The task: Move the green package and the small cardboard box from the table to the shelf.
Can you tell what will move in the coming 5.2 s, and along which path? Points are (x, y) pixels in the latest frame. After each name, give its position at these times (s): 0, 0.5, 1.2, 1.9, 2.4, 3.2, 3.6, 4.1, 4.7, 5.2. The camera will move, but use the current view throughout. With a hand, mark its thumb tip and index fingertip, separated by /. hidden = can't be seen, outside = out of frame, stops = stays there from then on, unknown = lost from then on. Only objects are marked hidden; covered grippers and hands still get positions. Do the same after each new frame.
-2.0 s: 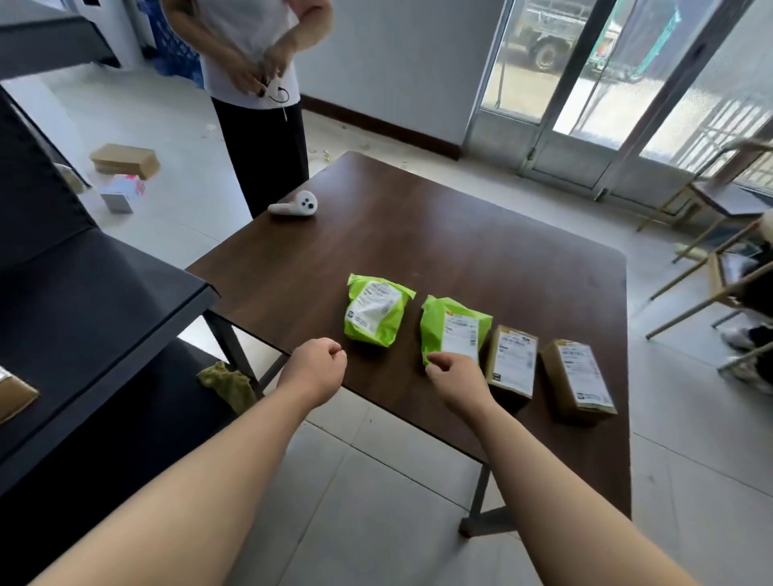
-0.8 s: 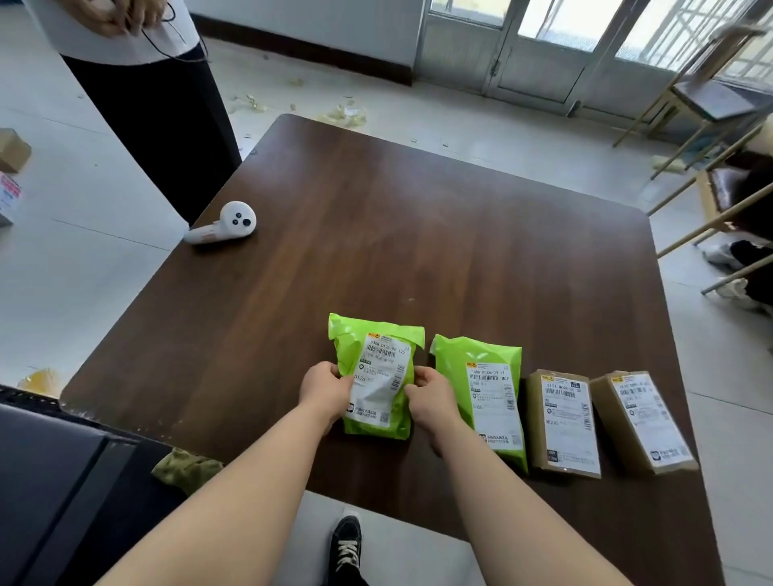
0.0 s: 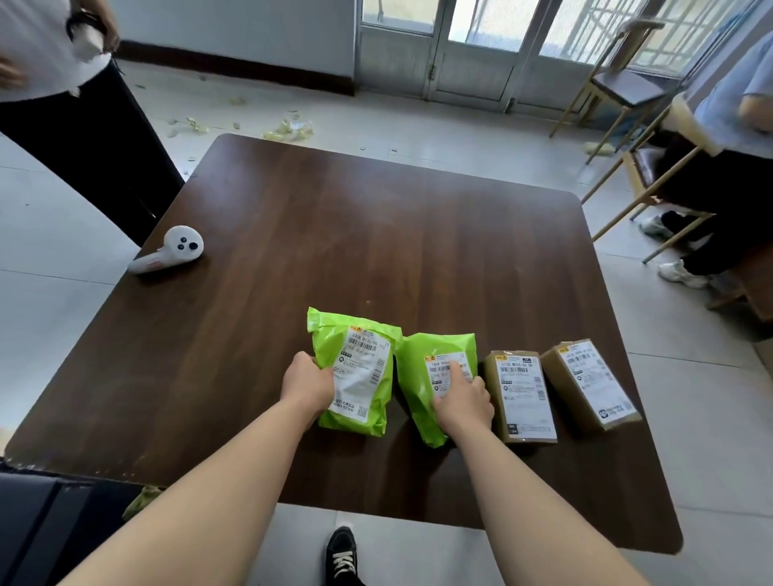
green package with white label: (355, 371) (334, 380) (292, 449) outside hidden hidden hidden hidden outside hidden
green package with white label: (437, 382) (431, 382) (392, 391) outside outside hidden hidden outside outside outside
left hand: (328, 365)/(319, 365) (306, 376)/(296, 377) (257, 458)/(246, 465) outside unknown
right hand: (439, 391)/(454, 361) (421, 397)/(453, 354) (387, 392)/(394, 339) outside outside unknown

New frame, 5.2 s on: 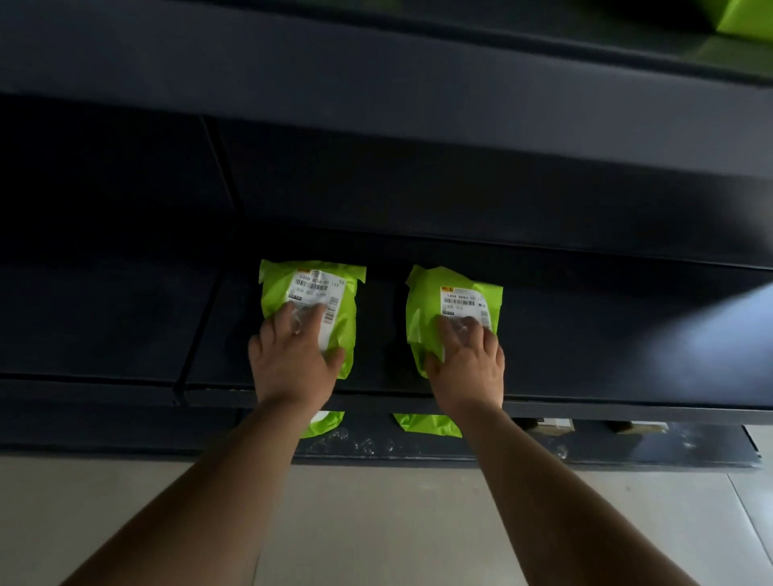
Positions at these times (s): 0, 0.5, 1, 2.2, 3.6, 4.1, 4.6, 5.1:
green package with white label: (313, 317) (308, 305) (300, 297) stops
green package with white label: (453, 321) (473, 316) stops
left hand: (344, 344)/(318, 298) (338, 329)/(312, 285) (332, 343)/(316, 307) unknown
right hand: (428, 352)/(442, 312) (460, 341)/(465, 300) (472, 359)/(484, 327) unknown

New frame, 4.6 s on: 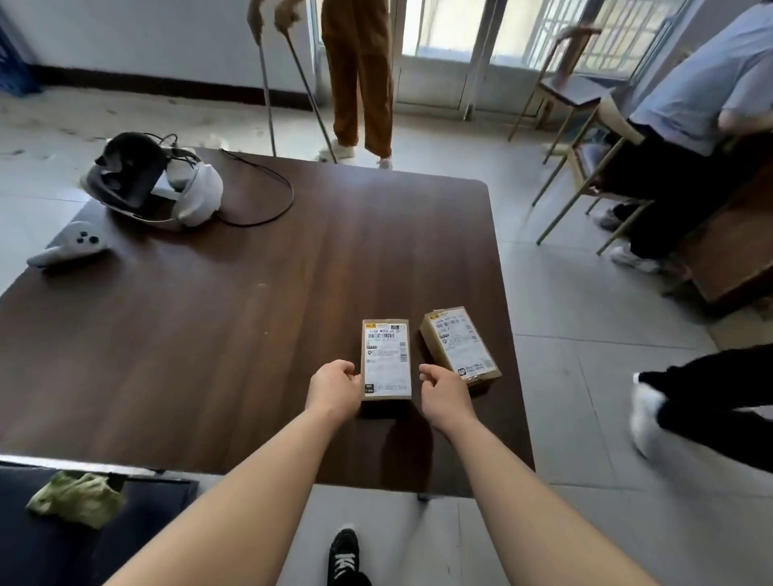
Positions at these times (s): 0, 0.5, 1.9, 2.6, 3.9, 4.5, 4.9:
small cardboard box: (386, 364) (379, 356) (283, 410) outside outside outside outside
small cardboard box: (460, 348) (460, 348) (362, 362) outside outside outside outside
left hand: (356, 371)/(350, 363) (388, 384)/(361, 360) (325, 430)/(254, 414) outside outside outside outside
right hand: (428, 381)/(422, 365) (414, 386)/(412, 363) (370, 401)/(359, 347) outside outside outside outside

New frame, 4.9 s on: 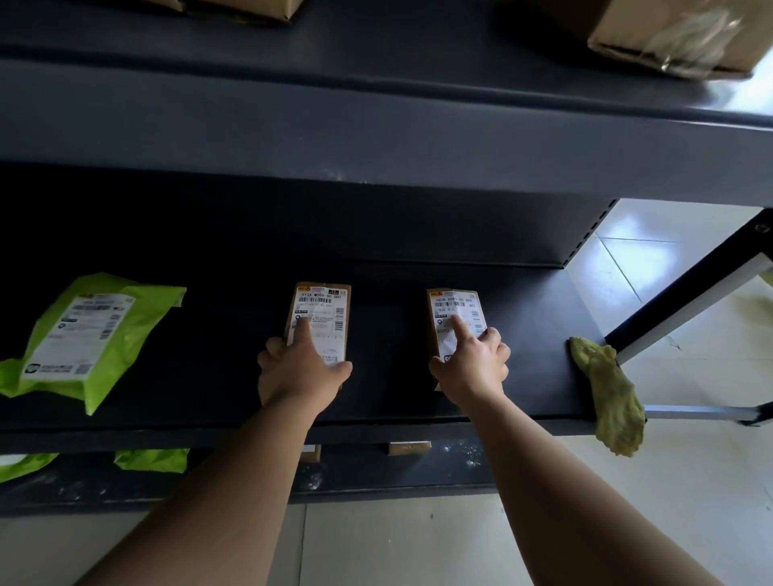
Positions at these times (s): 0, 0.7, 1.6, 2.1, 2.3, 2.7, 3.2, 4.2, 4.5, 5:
green package with white label: (22, 465) (22, 465) (22, 465) (22, 465) (22, 465) (22, 465) (15, 442) (43, 443) (40, 459) outside
green package with white label: (152, 460) (152, 460) (152, 460) (152, 460) (152, 460) (152, 460) (152, 460) (137, 433) (144, 448) (79, 557)
left hand: (350, 360)/(303, 314) (271, 407)/(258, 409) outside outside outside outside (4, 466)/outside (23, 454)/(18, 450) (21, 467)/(12, 466) outside
right hand: (433, 355)/(453, 318) (400, 382)/(414, 336) outside outside outside (17, 474)/(30, 448) (54, 464)/(18, 459) (148, 441)/(153, 417) (158, 460)/(163, 432) (90, 582)/(107, 530)

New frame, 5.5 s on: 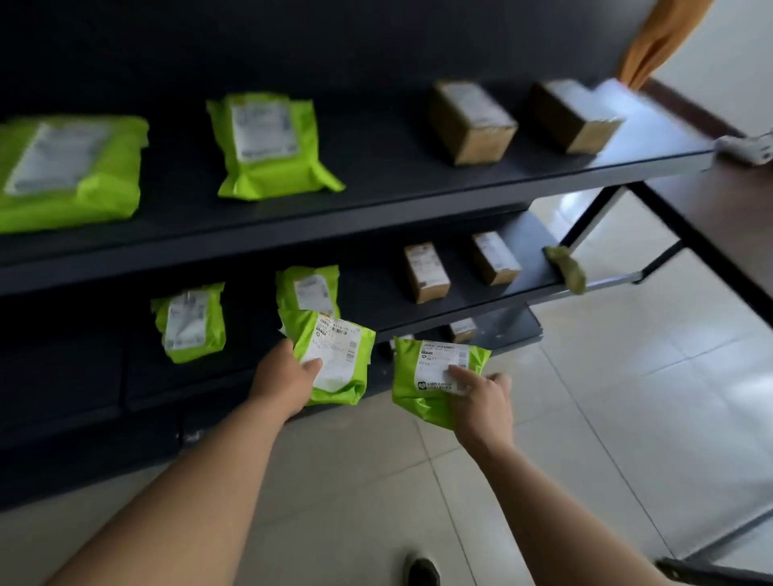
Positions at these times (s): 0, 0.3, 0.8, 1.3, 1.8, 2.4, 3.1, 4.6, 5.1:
green package with white label: (331, 356) (433, 303) outside outside outside outside outside outside outside
green package with white label: (436, 378) (569, 333) outside outside outside outside outside outside outside
left hand: (317, 355)/(302, 354) (414, 301)/(393, 296) outside/(764, 245) outside outside outside outside (561, 331)/(558, 338) (464, 351)/(464, 355)
right hand: (459, 386)/(452, 360) (602, 360)/(591, 322) outside outside outside outside outside (633, 313)/(619, 297) (518, 345)/(511, 334)

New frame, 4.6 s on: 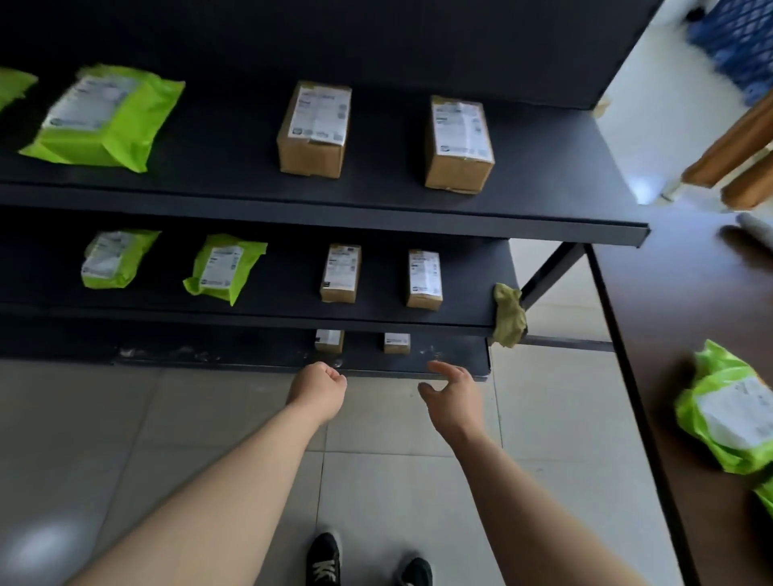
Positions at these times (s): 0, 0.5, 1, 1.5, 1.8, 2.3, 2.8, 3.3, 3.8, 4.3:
small cardboard box: (329, 341) (329, 341) (329, 341) (335, 338) (338, 341) (353, 352) (364, 367) (427, 326) outside outside
small cardboard box: (396, 343) (396, 343) (396, 343) (391, 333) (393, 332) (402, 348) (420, 372) (522, 354) outside outside
left hand: (339, 373)/(339, 379) (327, 365)/(330, 368) (336, 344)/(324, 331) (347, 342)/(330, 321) (349, 350)/(334, 326) (363, 365)/(349, 342) (378, 387)/(358, 357) (437, 362)/(413, 309) (769, 510)/(719, 389) outside
right hand: (423, 381)/(429, 360) (384, 377)/(389, 364) (376, 353)/(378, 342) (380, 344)/(394, 325) (381, 343)/(390, 325) (394, 360)/(402, 342) (408, 394)/(420, 369) (489, 385)/(516, 348) outside outside

